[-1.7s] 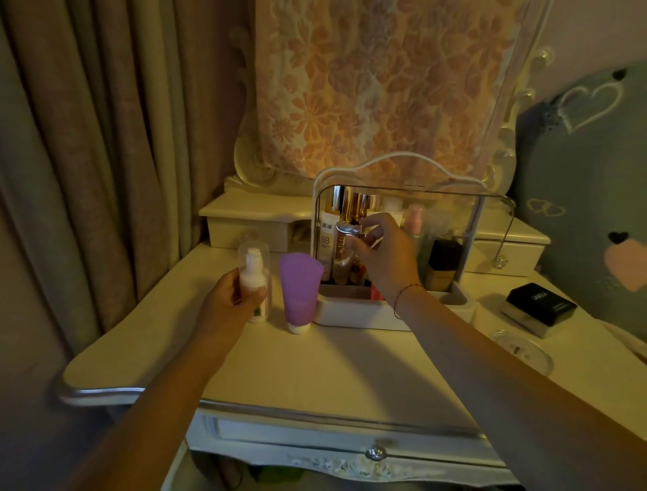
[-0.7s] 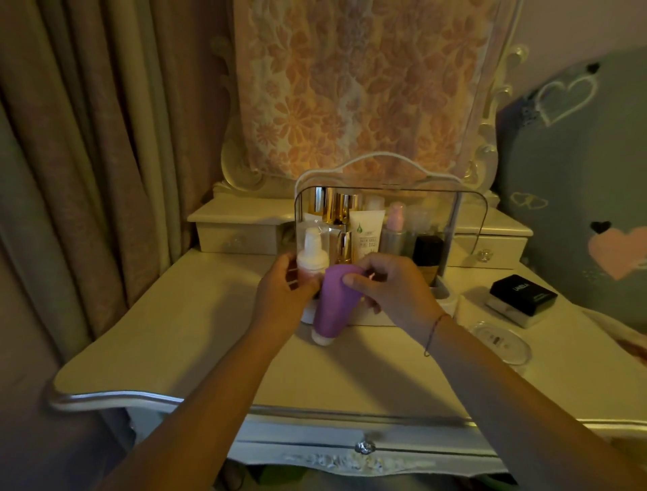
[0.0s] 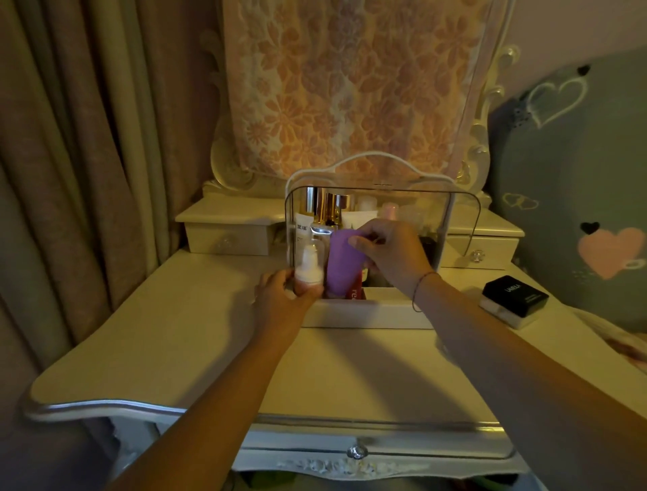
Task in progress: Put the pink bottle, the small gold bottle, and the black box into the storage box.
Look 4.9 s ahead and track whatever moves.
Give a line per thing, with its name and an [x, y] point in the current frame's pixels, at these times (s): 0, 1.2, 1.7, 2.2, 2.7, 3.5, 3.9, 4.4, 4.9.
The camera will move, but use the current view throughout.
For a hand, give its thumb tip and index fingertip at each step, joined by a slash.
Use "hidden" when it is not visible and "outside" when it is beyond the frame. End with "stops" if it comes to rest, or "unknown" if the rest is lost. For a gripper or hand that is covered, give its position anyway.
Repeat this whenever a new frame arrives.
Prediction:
purple sunscreen tube: [345, 263] [340, 270] [340, 270] [340, 270] [361, 273] [346, 270] stops
small hot-pink bottle: [357, 289] [358, 285] [360, 277] [384, 282] hidden hidden hidden hidden hidden
black square powder box: [514, 301] [514, 301] [514, 301] [514, 301] [514, 301] [514, 301] [513, 300] [511, 300] [436, 309]
left hand: [319, 289]/[302, 280] [314, 286]/[300, 272] [314, 284]/[300, 271] [312, 284]/[301, 274] [314, 285]/[302, 276] [313, 285]/[301, 273] [313, 286]/[302, 275] [315, 285]/[302, 277] [313, 278]/[285, 263]
right hand: [350, 236]/[351, 238] [345, 277]/[354, 284] [351, 280]/[355, 275] [374, 291]/[379, 285] [368, 254]/[374, 263] [353, 255]/[358, 263] [458, 273]/[453, 272] [496, 307]/[525, 277] [417, 345]/[432, 279]

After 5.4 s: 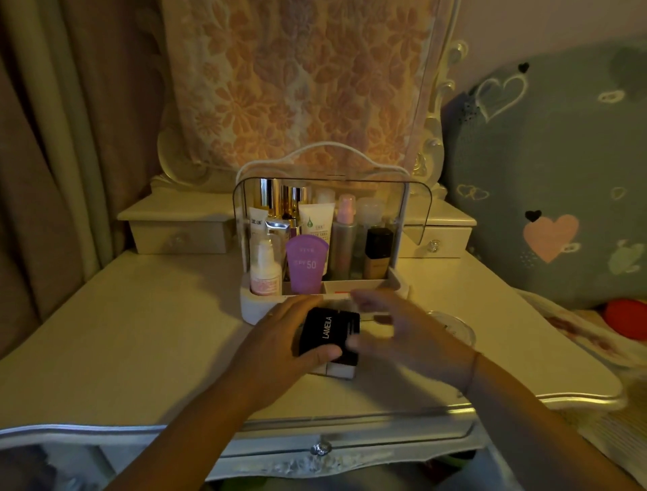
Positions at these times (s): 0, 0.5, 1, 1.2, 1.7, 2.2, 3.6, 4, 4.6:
small hot-pink bottle: hidden hidden hidden hidden hidden hidden hidden [348, 290] [387, 269]
black square powder box: [331, 341] [333, 342] [331, 340] [330, 340] [329, 339] [330, 339] [335, 343] [332, 344] [335, 354]
round clear powder compact: [453, 329] [444, 302] [346, 263] [347, 264] [347, 264] [343, 261] stops
left hand: [340, 348]/[332, 298] [350, 368]/[339, 301] [352, 368]/[335, 301] [351, 367]/[337, 301] [351, 367]/[337, 303] [349, 366]/[338, 302] [353, 364]/[339, 306] [354, 381]/[338, 311] [352, 362]/[348, 320]
right hand: [345, 338]/[345, 294] [424, 305]/[432, 284] [326, 259]/[352, 251] [328, 252]/[360, 247] [335, 257]/[359, 250] [344, 267]/[361, 241] [340, 293]/[350, 293] [332, 298]/[348, 298] [375, 282]/[376, 265]

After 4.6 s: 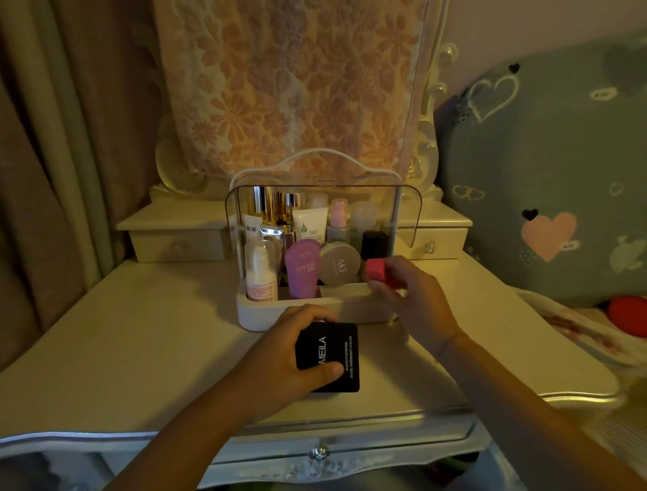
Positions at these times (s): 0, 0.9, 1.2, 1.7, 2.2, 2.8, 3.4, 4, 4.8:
small hot-pink bottle: [380, 271] [421, 281] [419, 282] [418, 282] [420, 286] [398, 264] [387, 276] stops
black square powder box: [329, 357] [371, 270] [368, 272] [367, 278] [366, 280] [354, 280] stops
slim white cosmetic tube: [404, 327] [404, 327] [404, 327] [404, 327] [404, 327] [404, 327] [404, 327] [407, 320] [375, 285]
left hand: [344, 365]/[340, 323] [375, 258]/[379, 242] [370, 267]/[374, 239] [360, 277]/[364, 255] [347, 283]/[363, 254] [264, 287]/[212, 263] [281, 301]/[254, 272] stops
right hand: [368, 285]/[370, 268] [405, 289]/[411, 277] [404, 289]/[411, 276] [404, 289]/[410, 275] [408, 286]/[414, 274] [394, 261]/[393, 253] [383, 282]/[382, 271] [396, 328]/[404, 316] [366, 296]/[365, 300]

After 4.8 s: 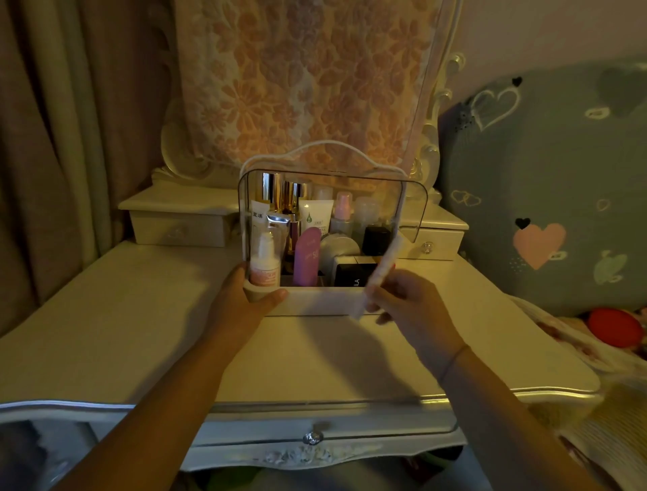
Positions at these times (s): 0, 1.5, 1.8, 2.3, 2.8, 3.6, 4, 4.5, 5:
slim white cosmetic tube: [379, 275] [313, 256] stops
white storage box with clear lid: [325, 244] [325, 244] [325, 244] [325, 244] [324, 244] [321, 245] [273, 243] [186, 238] [175, 234]
left hand: [284, 289]/[260, 262] [283, 289]/[261, 260] [283, 289]/[262, 260] [223, 228]/[219, 218] [240, 243]/[245, 233] [265, 280]/[256, 252] [206, 280]/[204, 257] [108, 280]/[104, 251] [90, 273]/[86, 243]
right hand: [369, 286]/[368, 290] [313, 243]/[316, 244] [315, 242]/[317, 242] [455, 203]/[443, 209] [417, 252]/[402, 252] [376, 286]/[378, 257] [326, 286]/[328, 256] [236, 279]/[239, 248] [220, 276]/[226, 245]

